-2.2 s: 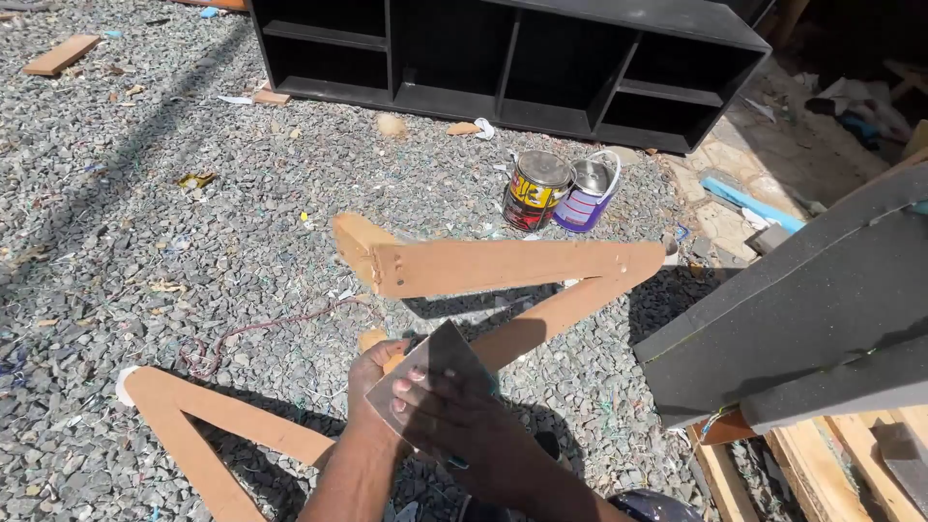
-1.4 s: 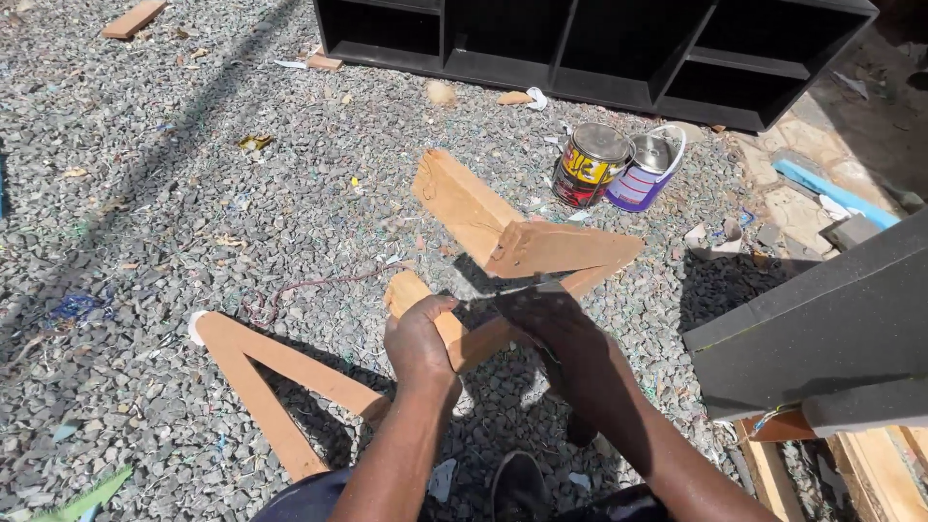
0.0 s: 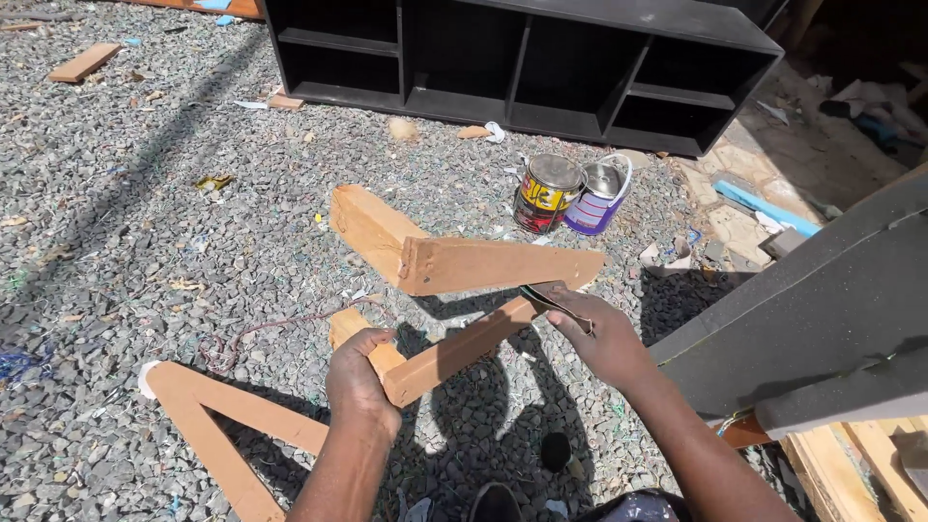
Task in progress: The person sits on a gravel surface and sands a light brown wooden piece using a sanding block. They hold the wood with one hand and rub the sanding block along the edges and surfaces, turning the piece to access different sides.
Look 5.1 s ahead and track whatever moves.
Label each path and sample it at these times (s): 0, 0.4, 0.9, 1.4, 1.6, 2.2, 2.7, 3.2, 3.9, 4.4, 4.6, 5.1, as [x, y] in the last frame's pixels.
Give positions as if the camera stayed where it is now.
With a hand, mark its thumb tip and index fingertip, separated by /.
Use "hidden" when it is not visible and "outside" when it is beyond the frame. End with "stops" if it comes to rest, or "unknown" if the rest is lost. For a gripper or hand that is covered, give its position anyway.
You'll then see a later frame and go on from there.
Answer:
light brown V-shaped wooden piece: [515, 268] [529, 241] [537, 272] [516, 247] [508, 233] [608, 234] [449, 284] [416, 256] [403, 267] [371, 265] [386, 270] [344, 281]
folded dark sandpaper: [555, 304] [568, 291] [520, 333] [606, 303] [559, 315] [594, 310] [538, 373] [482, 387] [434, 322] [448, 369] [423, 345] [460, 389]
left hand: [389, 339]/[383, 341] [395, 330]/[388, 325] [412, 342]/[405, 334] [409, 331]/[404, 332] [415, 333]/[413, 325] [530, 397]/[509, 444] [433, 275]/[447, 291] [405, 285]/[420, 306] [393, 291]/[412, 305] [331, 295]/[362, 283] [362, 294]/[396, 298] [289, 305]/[321, 284]
right hand: [551, 316]/[549, 301] [579, 313]/[564, 263] [539, 346]/[500, 313] [617, 323]/[603, 303] [581, 325]/[577, 305] [621, 319]/[630, 333] [553, 367]/[536, 359] [476, 392]/[471, 360] [435, 339]/[423, 347] [438, 395]/[439, 341] [399, 393]/[409, 370] [473, 415]/[456, 355]

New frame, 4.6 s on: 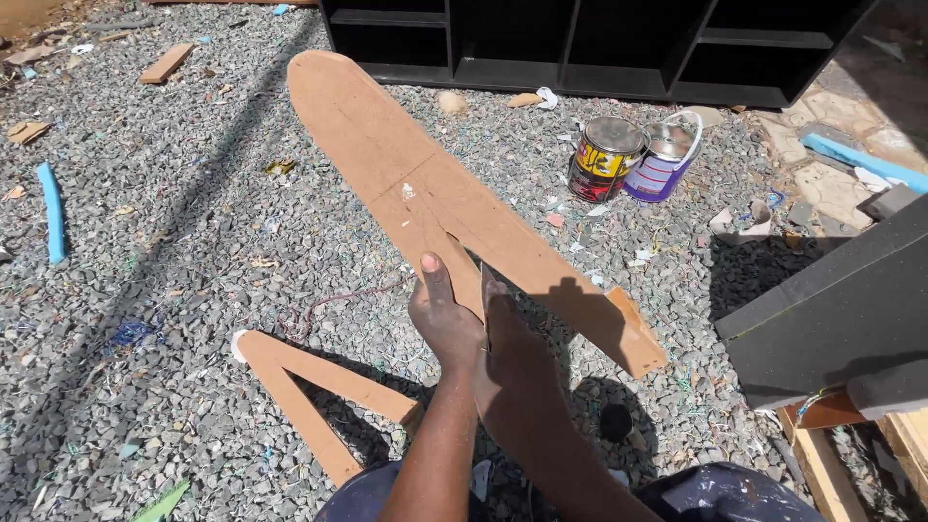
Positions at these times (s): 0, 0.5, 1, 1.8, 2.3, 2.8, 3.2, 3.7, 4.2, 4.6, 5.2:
light brown V-shaped wooden piece: [450, 235] [410, 247] [435, 240] [389, 246] [486, 244] [451, 249] [479, 246] [531, 241] [497, 249] [538, 268] [539, 337]
folded dark sandpaper: [487, 307] [525, 350] [517, 343] [567, 321] [528, 291] [540, 320] [521, 318] [564, 299] [570, 290] [587, 292] [579, 313]
left hand: [428, 258]/[459, 262] [362, 271]/[389, 251] [416, 268]/[439, 264] [379, 266]/[448, 248] [515, 265]/[516, 271] [473, 263]/[476, 242] [497, 257]/[499, 256] [549, 270]/[565, 270] [508, 264]/[496, 259] [548, 292]/[562, 320] [543, 309]/[536, 300]
right hand: [467, 353]/[475, 331] [538, 376]/[520, 318] [508, 361]/[521, 310] [562, 336]/[566, 289] [512, 327]/[542, 255] [528, 336]/[550, 286] [504, 341]/[520, 281] [537, 328]/[578, 270] [564, 303]/[569, 256] [551, 286]/[553, 290] [569, 310]/[560, 291]

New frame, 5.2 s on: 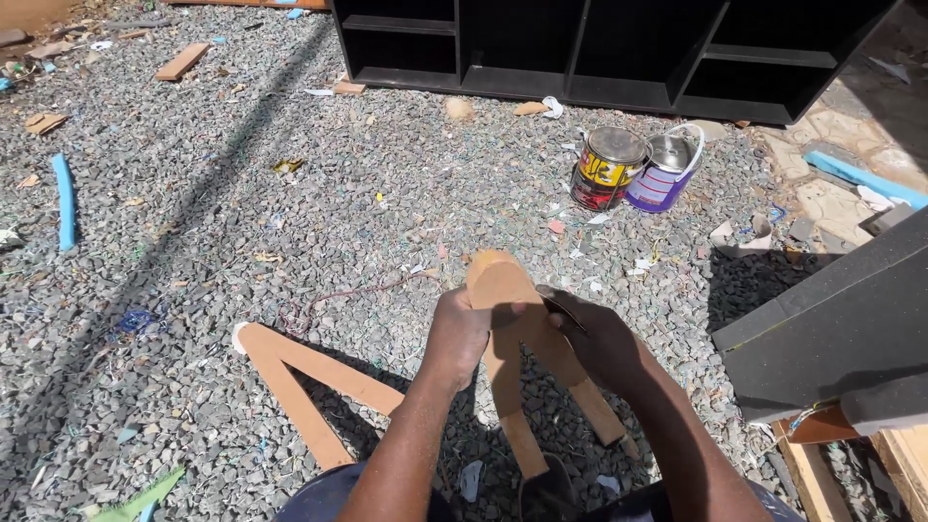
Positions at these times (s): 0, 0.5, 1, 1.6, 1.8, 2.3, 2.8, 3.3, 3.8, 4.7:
light brown V-shaped wooden piece: [522, 334] [497, 320] [511, 326] [512, 335] [520, 328] [464, 317] [459, 322] [458, 320] [443, 327] [469, 270]
folded dark sandpaper: [563, 313] [523, 294] [534, 309] [548, 307] [559, 308] [474, 295] [472, 322] [467, 365] [451, 371] [536, 275]
left hand: [526, 307]/[521, 298] [509, 296]/[505, 285] [513, 302]/[507, 290] [511, 303]/[513, 287] [521, 310]/[522, 301] [459, 338]/[469, 317] [456, 337]/[460, 313] [444, 288]/[453, 326] [465, 318]/[455, 354] [494, 322]/[494, 300]
right hand: [553, 310]/[545, 292] [516, 309]/[522, 265] [532, 315]/[519, 275] [539, 313]/[529, 261] [557, 319]/[544, 262] [470, 325]/[476, 270] [467, 335]/[474, 290] [460, 390]/[464, 362] [461, 396]/[474, 364] [536, 319]/[532, 300]

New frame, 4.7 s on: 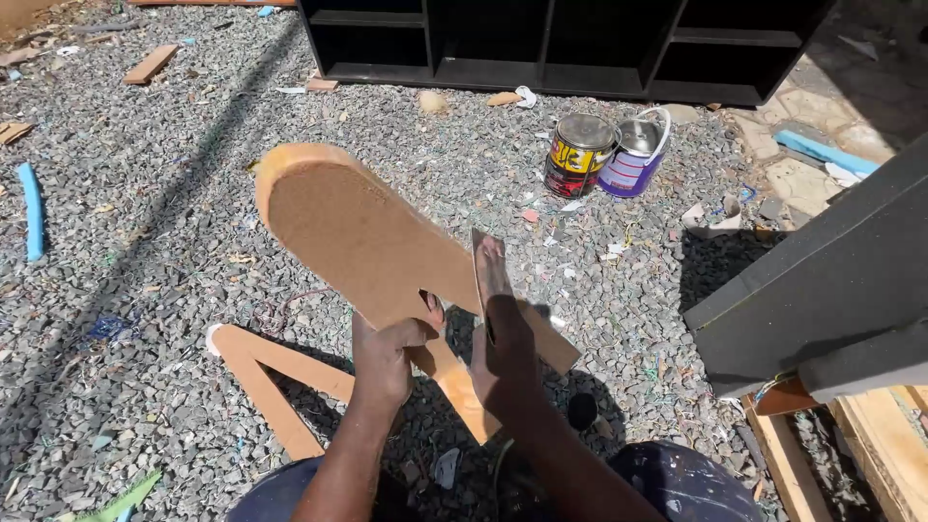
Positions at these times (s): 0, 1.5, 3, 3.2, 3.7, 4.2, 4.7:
light brown V-shaped wooden piece: [406, 283] [479, 248] [297, 237] [278, 243] [273, 164] [283, 224] [320, 245]
folded dark sandpaper: [486, 280] [509, 296] [497, 303] [487, 316] [432, 353] [488, 329] [489, 308]
left hand: [433, 331]/[433, 310] [406, 274]/[417, 257] [388, 273]/[411, 280] [352, 263]/[380, 265] [356, 272]/[407, 285] [397, 273]/[384, 259] [451, 311]/[426, 301]
right hand: [488, 322]/[485, 304] [489, 301]/[505, 312] [508, 307]/[489, 335] [502, 318]/[478, 317] [434, 391]/[433, 330] [515, 313]/[481, 286] [495, 293]/[466, 308]

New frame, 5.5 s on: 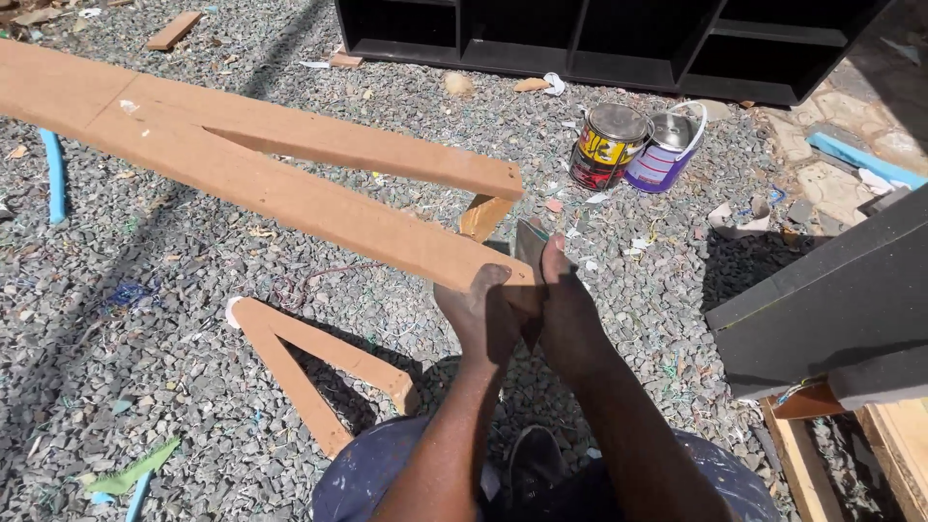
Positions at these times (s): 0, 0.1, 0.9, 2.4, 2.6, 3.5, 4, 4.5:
light brown V-shaped wooden piece: [276, 167] [307, 135] [335, 174] [368, 199] [363, 205] [397, 234] [429, 219] [441, 237]
folded dark sandpaper: [531, 276] [537, 302] [543, 304] [536, 264] [540, 274] [492, 341] [551, 288] [545, 310]
left hand: [505, 269]/[485, 251] [504, 258]/[491, 243] [503, 270]/[477, 244] [493, 281]/[474, 274] [488, 288]/[462, 280] [453, 269]/[456, 276] [471, 270]/[460, 284] [464, 267]/[450, 284]
right hand: [527, 203]/[496, 240] [554, 256]/[503, 272] [559, 277]/[503, 344] [513, 308]/[523, 250] [535, 280]/[531, 257] [481, 365]/[490, 294] [560, 288]/[550, 265] [531, 330]/[525, 267]

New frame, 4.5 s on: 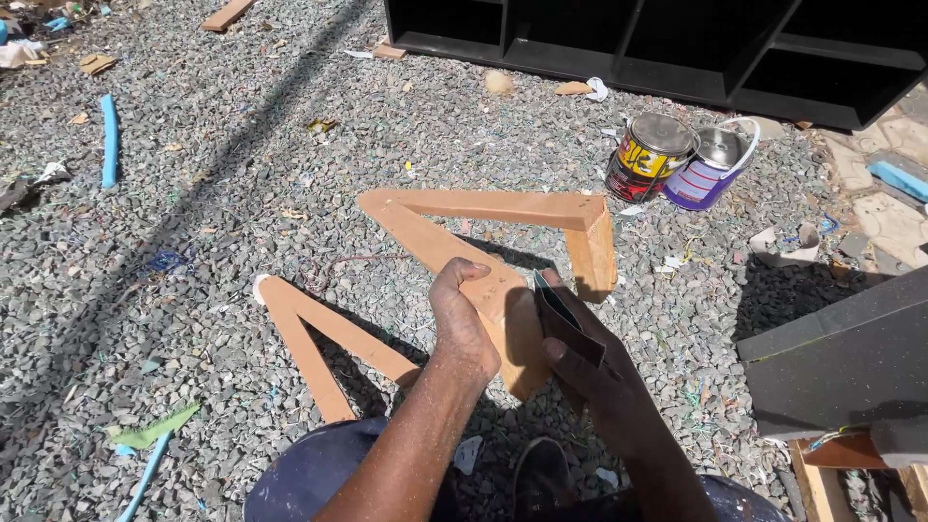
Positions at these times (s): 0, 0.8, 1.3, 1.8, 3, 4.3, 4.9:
light brown V-shaped wooden piece: [464, 239] [381, 246] [319, 276] [414, 277] [481, 314] [504, 369] [507, 397]
folded dark sandpaper: [567, 326] [568, 343] [606, 324] [606, 324] [641, 289] [631, 304] [627, 307]
left hand: [485, 273]/[469, 288] [547, 290]/[524, 291] [581, 263]/[576, 272] [547, 229]/[544, 243] [615, 318]/[620, 373] [616, 285]/[591, 342] [619, 288]/[601, 340]
right hand: [550, 346]/[549, 278] [610, 298]/[563, 266] [655, 273]/[616, 252] [680, 281]/[622, 279] [703, 278]/[661, 266] [650, 241]/[645, 213] [646, 251]/[623, 230]

